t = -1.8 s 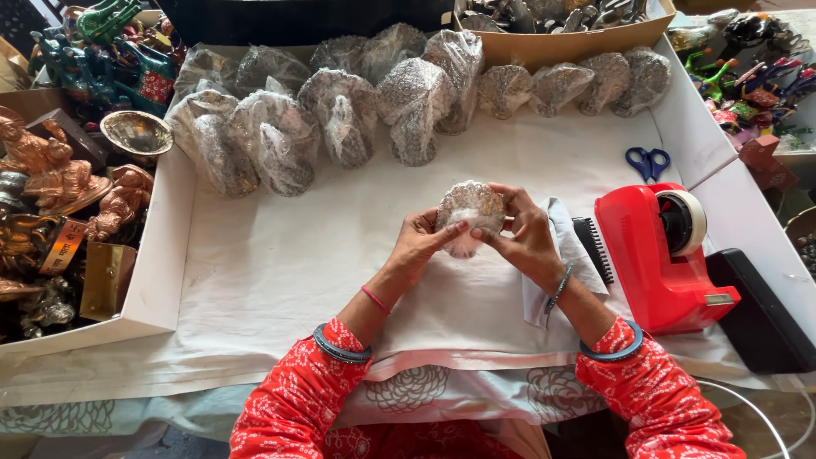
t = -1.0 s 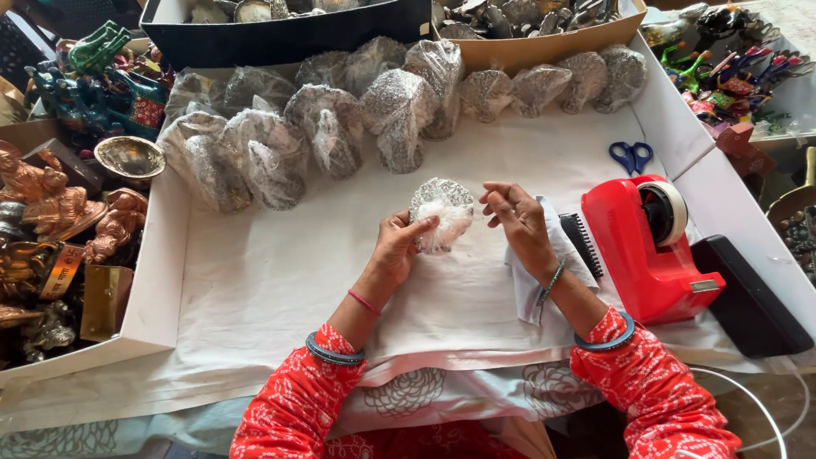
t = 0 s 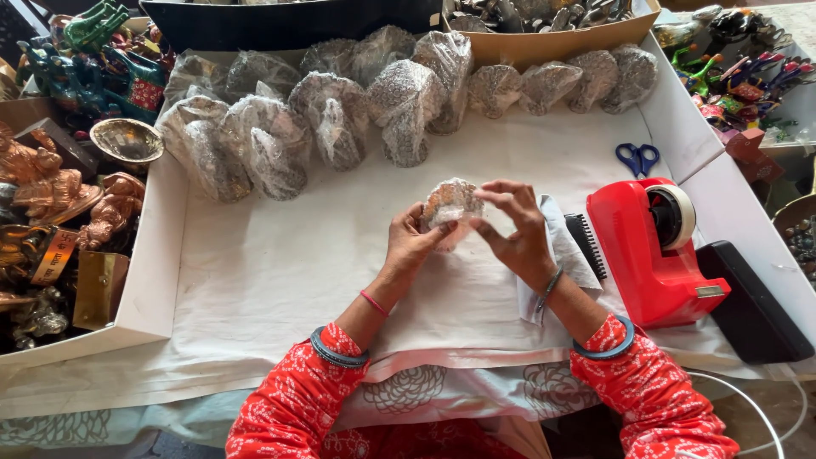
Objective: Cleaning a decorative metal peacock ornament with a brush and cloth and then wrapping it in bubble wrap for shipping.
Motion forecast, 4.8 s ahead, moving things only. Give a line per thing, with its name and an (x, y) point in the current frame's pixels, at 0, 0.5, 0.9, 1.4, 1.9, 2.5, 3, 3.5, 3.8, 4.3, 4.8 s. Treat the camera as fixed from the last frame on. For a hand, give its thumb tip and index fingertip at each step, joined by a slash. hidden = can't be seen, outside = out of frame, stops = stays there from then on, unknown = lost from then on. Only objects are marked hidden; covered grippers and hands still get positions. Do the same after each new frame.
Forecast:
plastic-wrapped silver peacock ornament: (453, 213) (463, 221) (471, 223) (472, 225) (478, 221) (470, 228) (470, 225) (467, 217) (473, 219) (459, 210) (457, 210)
left hand: (453, 222)/(443, 216) (465, 232)/(459, 224) (467, 235)/(461, 226) (460, 227)/(462, 231) (440, 213)/(460, 219) (453, 217)/(445, 237) (464, 228)/(460, 224) (460, 224)/(456, 221) (466, 231)/(465, 223) (452, 218)/(451, 208) (450, 218)/(448, 210)
right hand: (472, 217)/(480, 187) (463, 221)/(481, 217) (473, 215)/(477, 202) (474, 216)/(477, 203) (480, 210)/(484, 197) (469, 220)/(477, 207) (473, 217)/(478, 204) (464, 236)/(475, 182) (474, 225)/(484, 186) (526, 319)/(532, 310) (715, 261)/(716, 255)

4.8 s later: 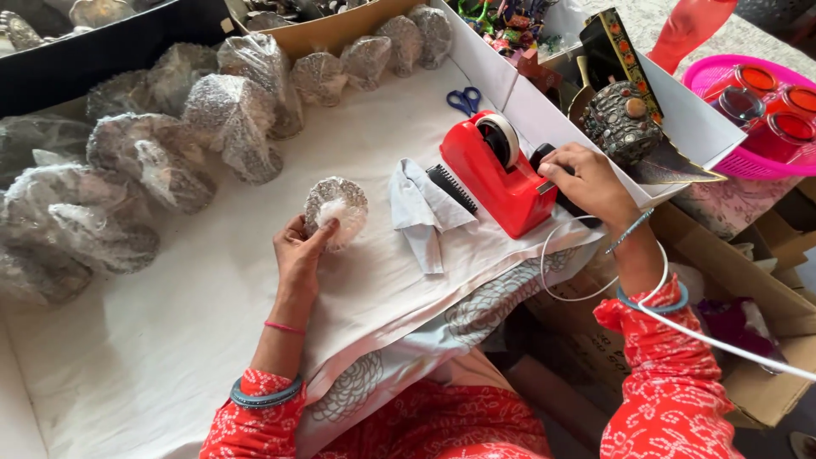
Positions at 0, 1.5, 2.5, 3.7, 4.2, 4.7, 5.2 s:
strip of clear tape: hidden hidden hidden hidden hidden (539, 149) (564, 189)
left hand: (332, 222)/(327, 215) (333, 226)/(330, 218) (337, 228)/(334, 222) (346, 227)/(343, 223) (346, 221)/(335, 216) stops
right hand: (547, 165)/(545, 160) (435, 250)/(439, 247) (342, 202)/(360, 169) (411, 183)/(404, 175) (554, 155)/(551, 151) (557, 154)/(559, 153) (570, 193)/(568, 196)

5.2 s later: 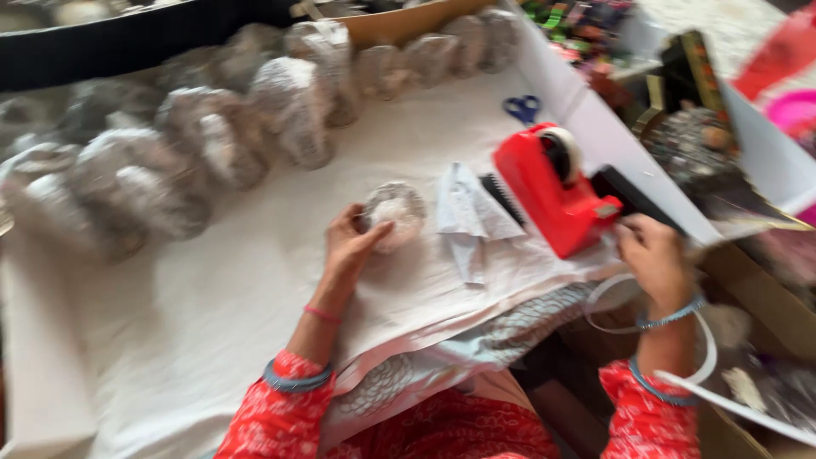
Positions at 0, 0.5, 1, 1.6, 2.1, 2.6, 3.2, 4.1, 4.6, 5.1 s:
plastic-wrapped silver peacock ornament: (393, 215) (386, 213) (378, 213) (384, 209) (381, 209) (376, 194) (366, 190) (378, 193) (359, 186) (345, 180)
strip of clear tape: (615, 223) (394, 221) hidden hidden hidden hidden hidden hidden hidden hidden
left hand: (390, 224)/(375, 209) (390, 221)/(375, 209) (386, 216)/(374, 216) (386, 216)/(373, 217) (377, 217)/(367, 210) (368, 209)/(356, 197) (374, 205)/(354, 193) (350, 197)/(359, 189) (336, 192)/(339, 183) (321, 192)/(329, 186)
right hand: (620, 228)/(618, 231) (401, 229)/(408, 227) (372, 210)/(381, 206) (373, 215)/(401, 190) (379, 212)/(390, 185) (382, 213)/(394, 149) (392, 201)/(385, 185) (406, 187)/(387, 178) (384, 214)/(376, 209) (391, 200)/(382, 197)

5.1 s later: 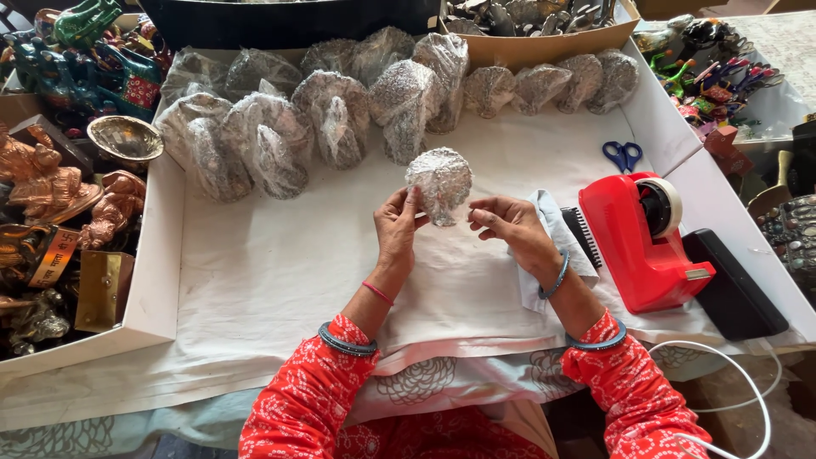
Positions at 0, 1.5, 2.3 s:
plastic-wrapped silver peacock ornament: (439, 184) (458, 211) (467, 203)
left hand: (415, 189)/(422, 185) (447, 198)/(451, 197) (439, 195)/(448, 198)

